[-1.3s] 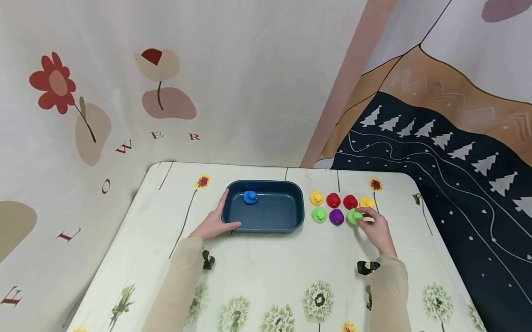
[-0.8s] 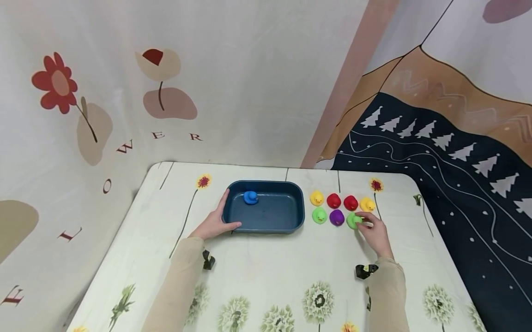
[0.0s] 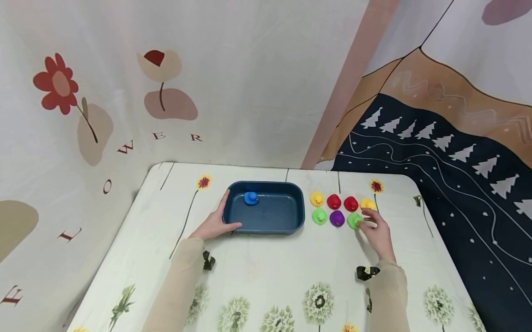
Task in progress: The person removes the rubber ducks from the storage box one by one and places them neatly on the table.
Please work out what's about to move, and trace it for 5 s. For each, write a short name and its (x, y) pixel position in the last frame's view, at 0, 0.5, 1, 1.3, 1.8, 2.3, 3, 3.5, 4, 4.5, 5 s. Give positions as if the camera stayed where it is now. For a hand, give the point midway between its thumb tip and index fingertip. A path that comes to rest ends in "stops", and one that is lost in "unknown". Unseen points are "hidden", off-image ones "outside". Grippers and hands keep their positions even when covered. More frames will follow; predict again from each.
right hand: (353, 215) (344, 210) (322, 211) (309, 207) (289, 205) (271, 206) (250, 203) (244, 197) (244, 197) (243, 203) (245, 202)

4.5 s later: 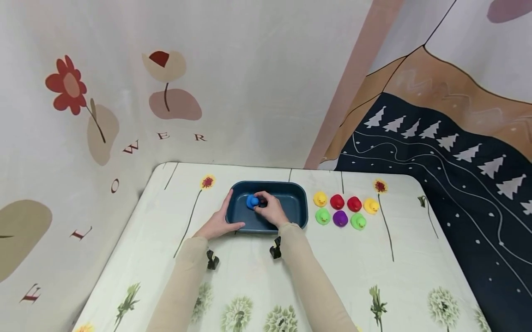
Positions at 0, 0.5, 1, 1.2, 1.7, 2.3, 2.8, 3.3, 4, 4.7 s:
blue rubber duck: (253, 202) (254, 203) (257, 202) (259, 203) (269, 205) (285, 206) (303, 206) (329, 206) (363, 210) (376, 220)
right hand: (246, 202) (248, 201) (250, 200) (253, 201) (262, 203) (278, 205) (297, 204) (325, 204) (361, 208) (375, 218)

